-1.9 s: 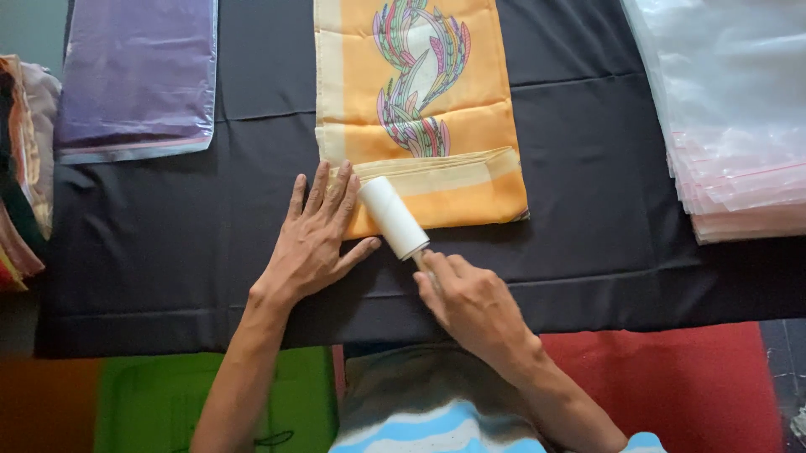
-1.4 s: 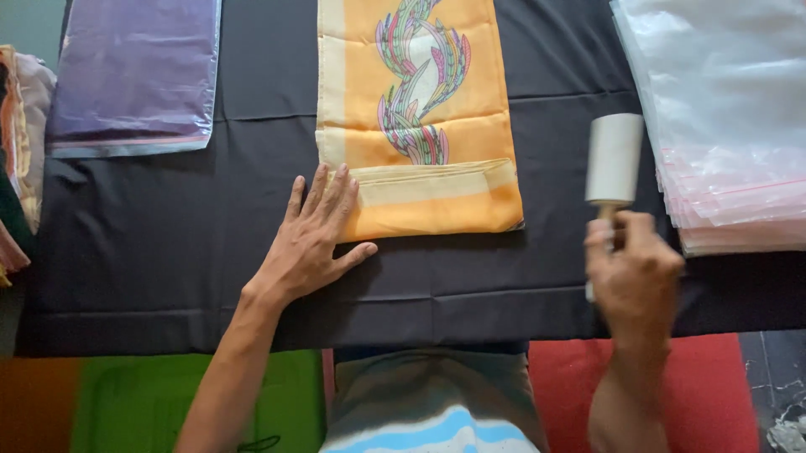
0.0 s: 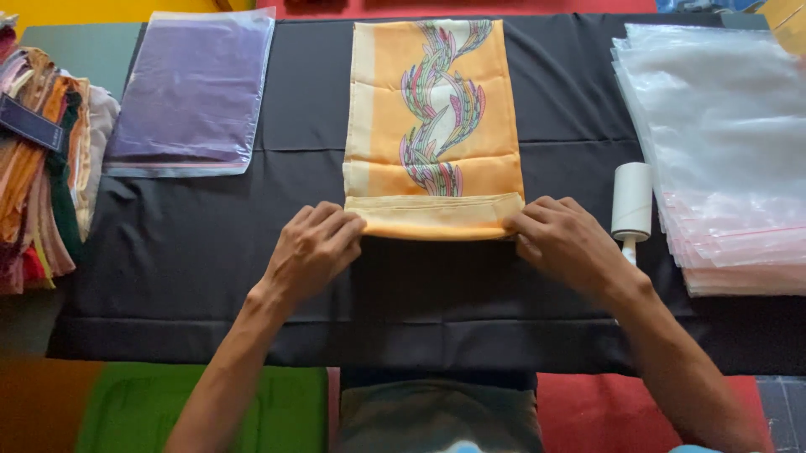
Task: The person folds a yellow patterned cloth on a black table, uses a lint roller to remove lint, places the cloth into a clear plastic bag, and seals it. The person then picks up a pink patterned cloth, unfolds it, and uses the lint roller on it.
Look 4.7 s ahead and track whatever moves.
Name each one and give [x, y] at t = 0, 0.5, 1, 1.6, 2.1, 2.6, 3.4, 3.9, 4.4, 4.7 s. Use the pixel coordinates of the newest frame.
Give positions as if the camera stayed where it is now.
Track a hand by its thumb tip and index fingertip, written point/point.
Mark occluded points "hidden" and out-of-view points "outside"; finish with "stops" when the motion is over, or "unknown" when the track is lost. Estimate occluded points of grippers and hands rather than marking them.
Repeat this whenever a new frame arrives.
yellow patterned cloth: [433, 131] [466, 54] [457, 220] [456, 181] stops
white lint roller: [631, 216] [631, 216] [631, 216] [631, 216] [631, 216] [631, 216] [631, 216] [623, 218] [443, 231] [435, 236]
left hand: [356, 237]/[362, 230] [313, 64]/[321, 61] [355, 323]/[360, 313] [386, 113]/[386, 106] [393, 118]/[381, 85] [445, 163]/[417, 117] [436, 194]/[415, 141] [384, 225]/[388, 163] [383, 240]/[384, 163] [382, 245]/[383, 163]
right hand: [516, 233]/[514, 229] [687, 83]/[666, 99] [572, 323]/[554, 310] [533, 114]/[538, 101] [516, 120]/[531, 100] [458, 150]/[474, 118] [473, 200]/[494, 156] [611, 270]/[631, 273] [447, 292]/[456, 257] [444, 291]/[449, 265]

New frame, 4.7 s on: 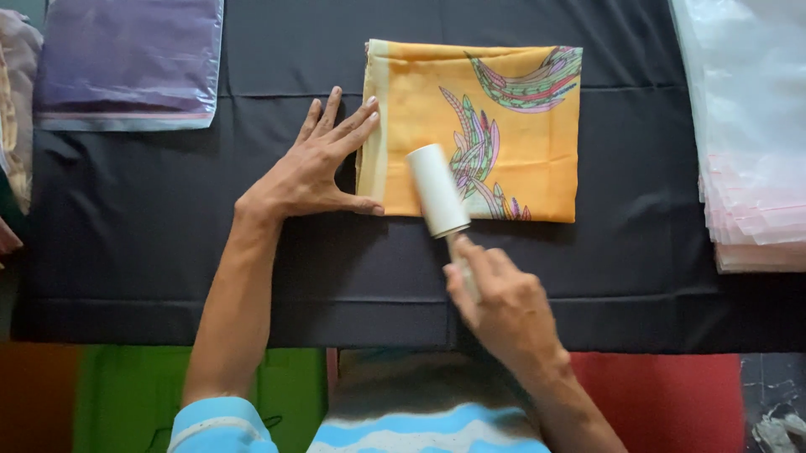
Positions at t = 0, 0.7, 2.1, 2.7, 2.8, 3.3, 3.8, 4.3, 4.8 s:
white lint roller: [442, 205] [481, 145] [575, 73] [536, 147] [561, 129] [547, 120] [565, 88] [430, 165] [432, 50]
left hand: [380, 214]/[379, 112] [418, 173]/[396, 90] [425, 135]/[402, 57] [406, 118]/[385, 56] [404, 120]/[384, 54] [380, 101]/[383, 59] [378, 102]/[381, 61] [377, 204]/[333, 80] [374, 212]/[328, 77]
right hand: [452, 271]/[458, 241] [480, 225]/[489, 208] [568, 137]/[576, 130] [569, 192]/[568, 167] [586, 178]/[588, 159] [579, 175]/[582, 154] [595, 133]/[596, 119] [472, 179]/[465, 164] [471, 70]/[469, 57]

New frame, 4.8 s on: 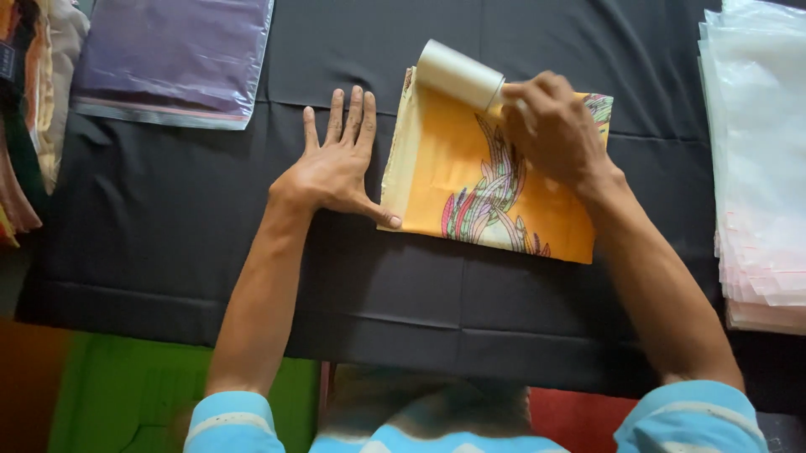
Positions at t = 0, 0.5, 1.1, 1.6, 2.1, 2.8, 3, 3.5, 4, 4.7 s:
white lint roller: [474, 82] [481, 115] [609, 71] [528, 137] [571, 162] [649, 194] [507, 236] [624, 241] [498, 255] [487, 167]
left hand: [399, 231]/[370, 96] [441, 134]/[428, 75] [429, 131]/[429, 73] [439, 148]/[437, 85] [448, 169]/[451, 94] [441, 233]/[452, 108] [431, 242]/[445, 110] [430, 243]/[443, 113] [429, 243]/[444, 115] [448, 189]/[439, 95]
right hand: [510, 106]/[509, 93] [504, 155]/[505, 146] [606, 122]/[619, 125] [529, 181]/[546, 176] [569, 221]/[574, 214] [630, 241]/[640, 248] [501, 285]/[509, 276] [610, 282]/[619, 283] [495, 301]/[501, 298] [489, 209]/[504, 208]

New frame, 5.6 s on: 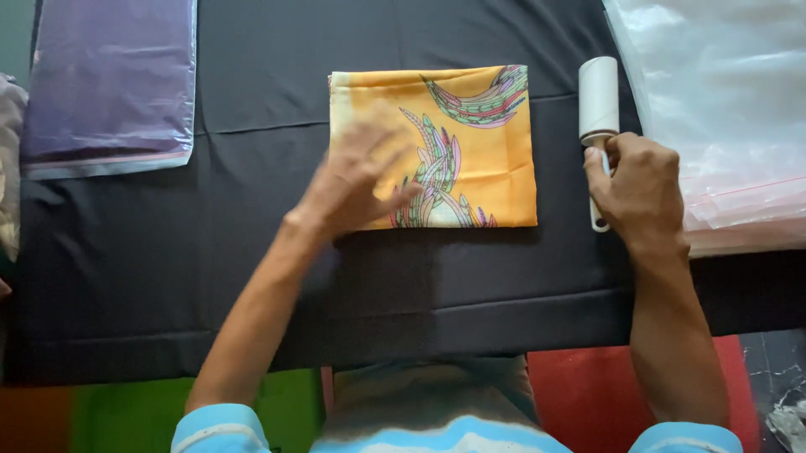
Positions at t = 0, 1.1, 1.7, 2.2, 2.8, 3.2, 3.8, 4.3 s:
yellow patterned cloth: [432, 148] [438, 150] [439, 117] [524, 0] [412, 175] stops
white lint roller: [600, 115] [596, 112] [596, 112] [596, 112] [587, 117] [525, 169] [480, 146] [488, 120]
left hand: [422, 189]/[414, 140] [512, 110]/[524, 64] [460, 53]/[466, 34] [337, 79]/[337, 81] [444, 352]/[442, 291] [494, 371]/[488, 288] [493, 367]/[486, 286] [475, 352]/[445, 269]
right hand: [592, 149]/[606, 158] [513, 201]/[533, 156] [549, 143]/[556, 152] [588, 64]/[578, 53] [562, 164]/[600, 175] [558, 203]/[557, 188] [521, 165]/[516, 149] [532, 154]/[529, 145]

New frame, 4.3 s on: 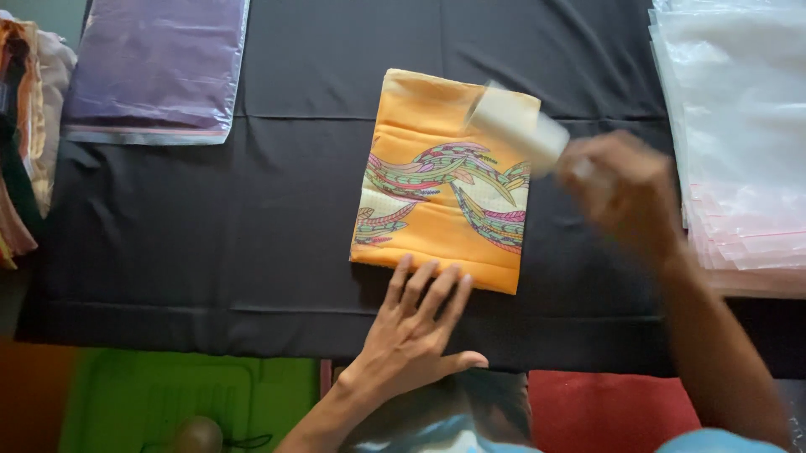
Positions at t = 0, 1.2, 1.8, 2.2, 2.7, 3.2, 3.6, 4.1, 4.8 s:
white lint roller: [530, 135] [426, 218] [457, 65] [406, 149] [429, 108] [402, 283] [446, 224] [448, 239] [512, 80]
left hand: [491, 363]/[471, 277] [441, 320]/[410, 263] [440, 318]/[405, 262] [437, 311]/[404, 263] [327, 226]/[333, 205] [362, 222]/[381, 179] [369, 260]/[387, 183] [373, 257]/[386, 168] [381, 254]/[390, 172]
right hand: [569, 174]/[568, 165] [471, 227]/[460, 212] [493, 101]/[492, 91] [445, 158]/[444, 153] [469, 136]/[462, 125] [452, 282]/[439, 277] [496, 245]/[478, 232] [497, 267]/[478, 246] [547, 121]/[543, 104]

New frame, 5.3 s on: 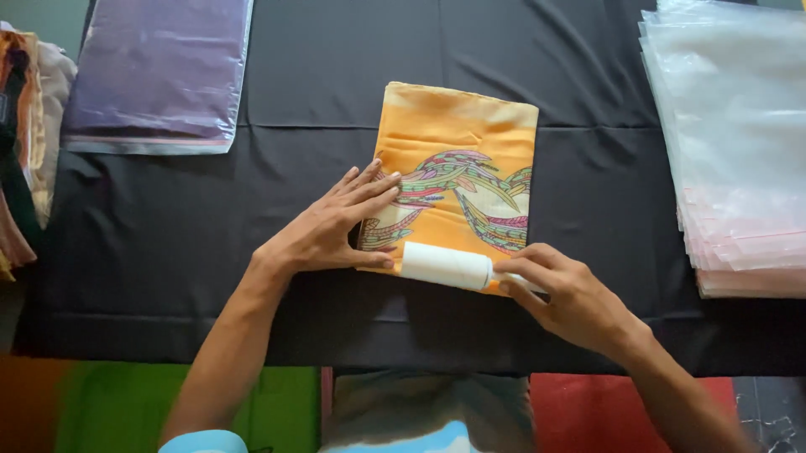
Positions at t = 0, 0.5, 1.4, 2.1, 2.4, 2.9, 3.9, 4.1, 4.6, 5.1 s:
white lint roller: [461, 269] [507, 173] [504, 88] [459, 64] [444, 232] [492, 297] [429, 157] [422, 133] [459, 171] [485, 313]
left hand: [392, 267]/[404, 189] [387, 278]/[400, 187] [399, 264]/[396, 178] [394, 271]/[386, 172] [380, 272]/[383, 171] [379, 277]/[383, 171] [378, 287]/[378, 169] [379, 287]/[378, 170] [381, 272]/[390, 178] [389, 278]/[390, 177]
right hand: [512, 285]/[493, 266] [540, 201]/[537, 186] [535, 120]/[532, 107] [494, 96]/[493, 91] [494, 235]/[482, 222] [540, 294]/[528, 281] [475, 164]/[465, 154] [466, 148]/[456, 139] [505, 179]/[499, 177] [535, 301]/[517, 298]

